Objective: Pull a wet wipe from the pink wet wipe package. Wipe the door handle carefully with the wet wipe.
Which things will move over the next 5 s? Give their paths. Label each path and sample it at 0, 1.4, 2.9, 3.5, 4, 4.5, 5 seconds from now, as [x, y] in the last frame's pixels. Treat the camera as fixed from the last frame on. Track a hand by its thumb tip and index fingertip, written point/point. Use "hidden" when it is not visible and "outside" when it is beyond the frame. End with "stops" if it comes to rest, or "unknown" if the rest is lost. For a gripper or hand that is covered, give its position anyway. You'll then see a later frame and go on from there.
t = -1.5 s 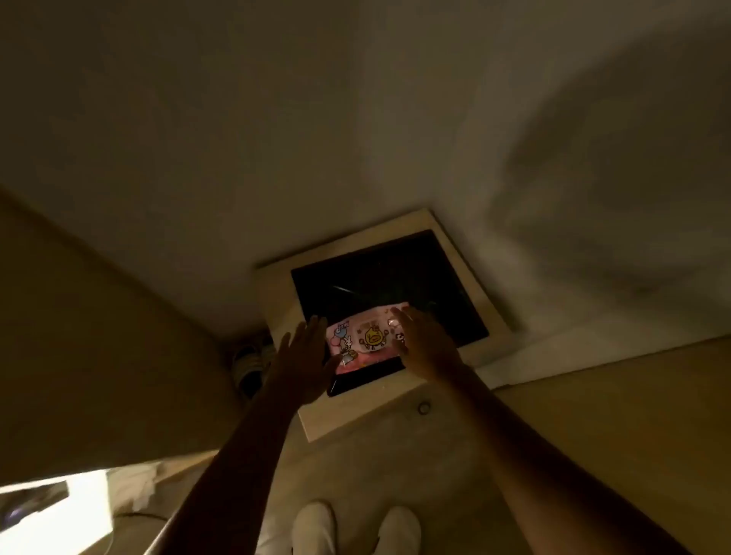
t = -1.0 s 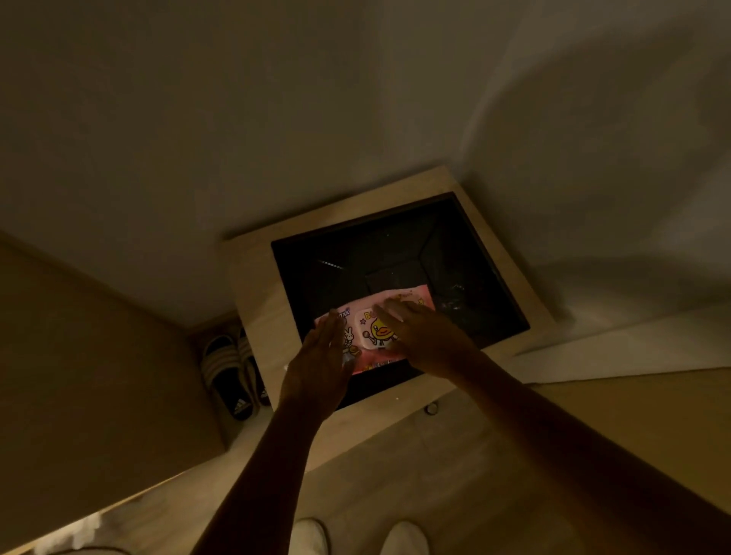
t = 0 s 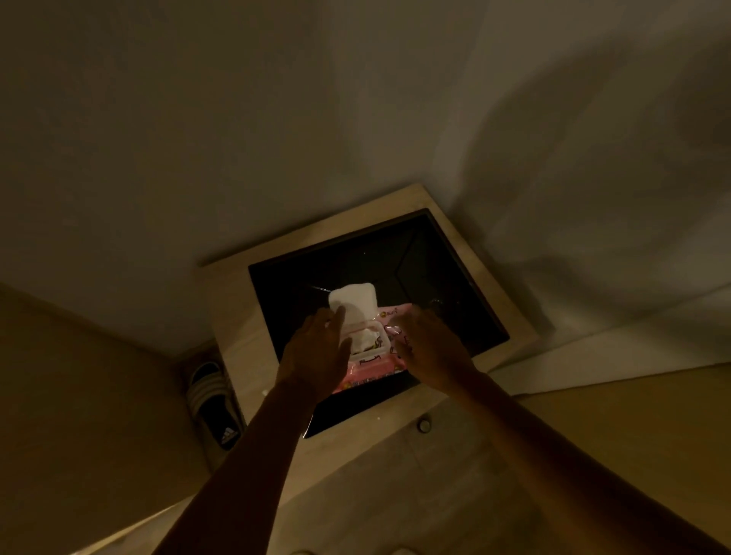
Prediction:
pink wet wipe package: [365, 347] [361, 355] [395, 401] [395, 401] [395, 401] [395, 401] hidden
left hand: [351, 335]/[341, 301] [356, 353]/[344, 330] unknown
right hand: [393, 341]/[389, 319] [361, 327]/[364, 341] unknown

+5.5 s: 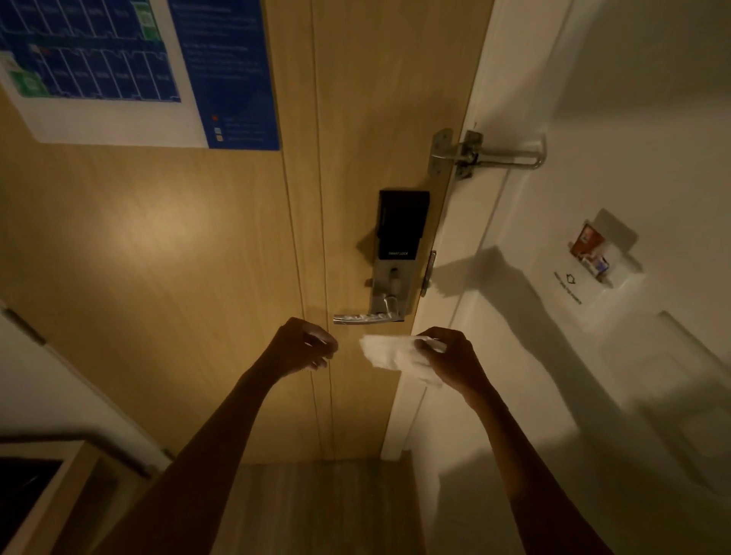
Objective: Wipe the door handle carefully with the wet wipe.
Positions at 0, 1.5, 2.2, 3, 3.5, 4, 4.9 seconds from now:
white wet wipe: [397, 355] [378, 305] [356, 324] [350, 332] [347, 333] [354, 328] [386, 315]
left hand: [331, 350]/[334, 346] [328, 321]/[328, 319] [309, 288]/[331, 318] [315, 290]/[332, 317] [329, 312]/[331, 318] [329, 322]/[333, 319] [330, 320]/[333, 319]
right hand: [416, 345]/[416, 347] [353, 314]/[355, 304] [340, 319]/[348, 309] [343, 321]/[344, 311] [345, 320]/[347, 316] [355, 331]/[352, 316] [382, 321]/[384, 312]

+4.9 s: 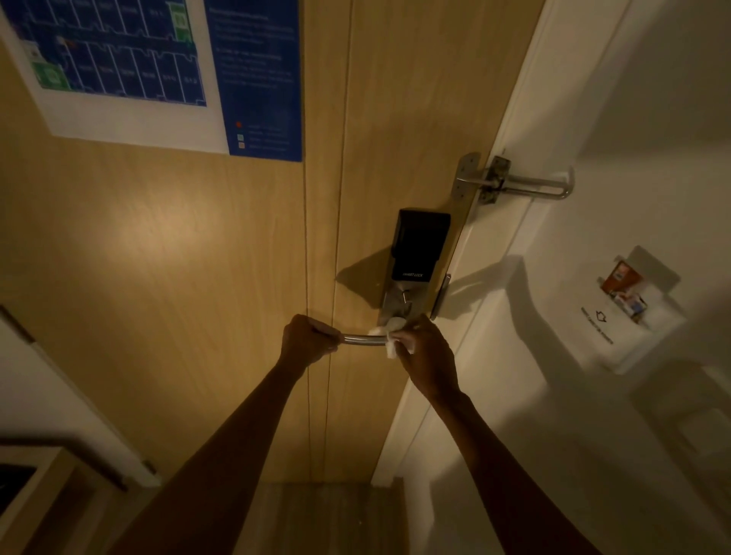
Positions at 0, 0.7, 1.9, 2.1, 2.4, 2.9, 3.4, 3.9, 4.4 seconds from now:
white wet wipe: [395, 338] [379, 340] [381, 343] [393, 341] [380, 357] [391, 334] [377, 338] [387, 332] [388, 340]
right hand: [391, 344]/[393, 334] [381, 353]/[381, 334] [380, 353]/[385, 327] [393, 341]/[401, 323] [380, 345]/[386, 331] [401, 355]/[398, 333] [393, 364]/[386, 336] [402, 359]/[400, 334] [394, 353]/[393, 325]

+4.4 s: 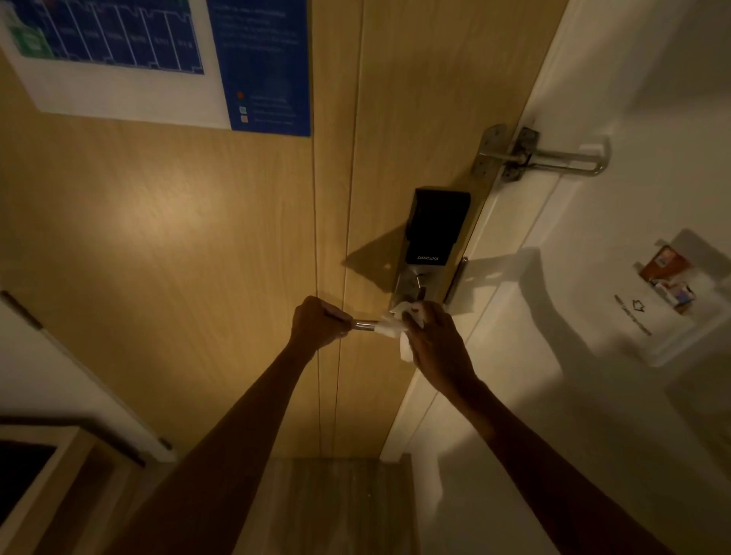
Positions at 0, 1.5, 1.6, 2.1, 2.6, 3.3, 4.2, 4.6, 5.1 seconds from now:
white wet wipe: [401, 326] [381, 331] [395, 335] [391, 324] [407, 320] [369, 330] [416, 327] stops
right hand: [407, 339]/[406, 310] [376, 329]/[380, 321] [391, 332]/[388, 318] [390, 341]/[385, 324] [408, 340]/[403, 312] [372, 328]/[370, 319] [356, 329]/[354, 322] [361, 325]/[365, 325] [360, 335]/[360, 322]

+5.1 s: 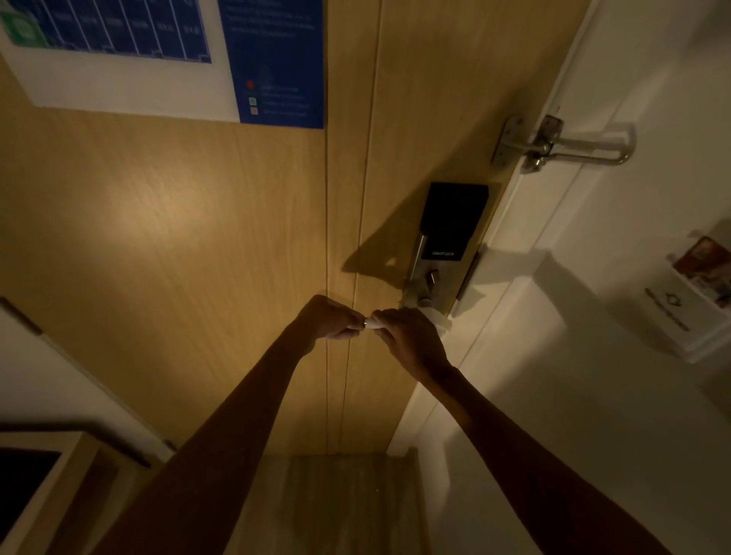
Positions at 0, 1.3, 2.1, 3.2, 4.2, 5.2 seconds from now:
white wet wipe: [434, 322] [437, 322] [429, 319] [432, 321] [424, 331] [411, 343]
left hand: [364, 325]/[363, 319] [364, 326]/[361, 321] [362, 304]/[363, 320] [355, 305]/[362, 321] [354, 291]/[366, 321] [353, 291]/[365, 321]
right hand: [373, 333]/[372, 320] [373, 323]/[373, 316] [373, 331]/[373, 312] [377, 336]/[378, 316] [410, 338]/[415, 313] [418, 311]/[422, 320]

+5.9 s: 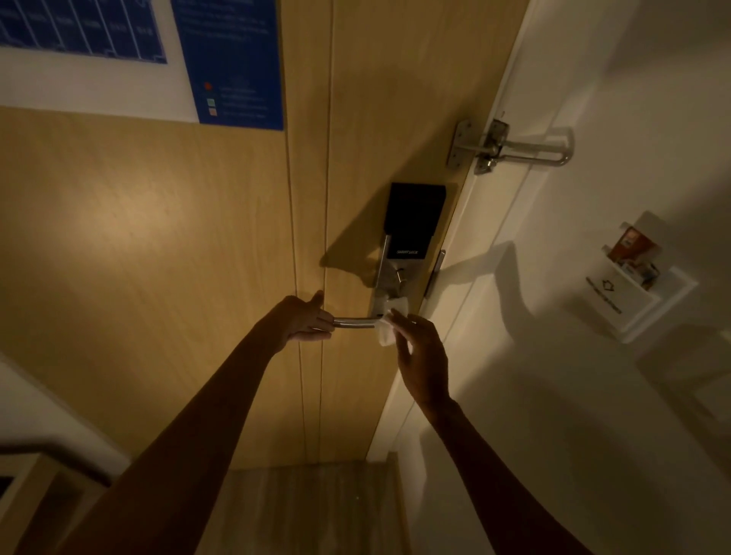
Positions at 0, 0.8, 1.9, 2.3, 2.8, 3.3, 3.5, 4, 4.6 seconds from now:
white wet wipe: [391, 323] [383, 331] [370, 334] [379, 335] [397, 342] [377, 343] [379, 335] [388, 336] [386, 338]
left hand: [323, 294]/[335, 323] [320, 303]/[334, 325] [320, 304]/[333, 325] [321, 301]/[332, 323] [321, 302]/[334, 325] [321, 303]/[333, 325] [323, 304]/[335, 324] [321, 309]/[334, 321] [321, 302]/[336, 324]
right hand: [392, 332]/[391, 311] [383, 338]/[382, 316] [371, 341]/[369, 318] [381, 332]/[376, 317] [399, 328]/[394, 301] [393, 304]/[394, 303] [387, 308]/[390, 305] [397, 305]/[401, 319] [386, 296]/[400, 306]

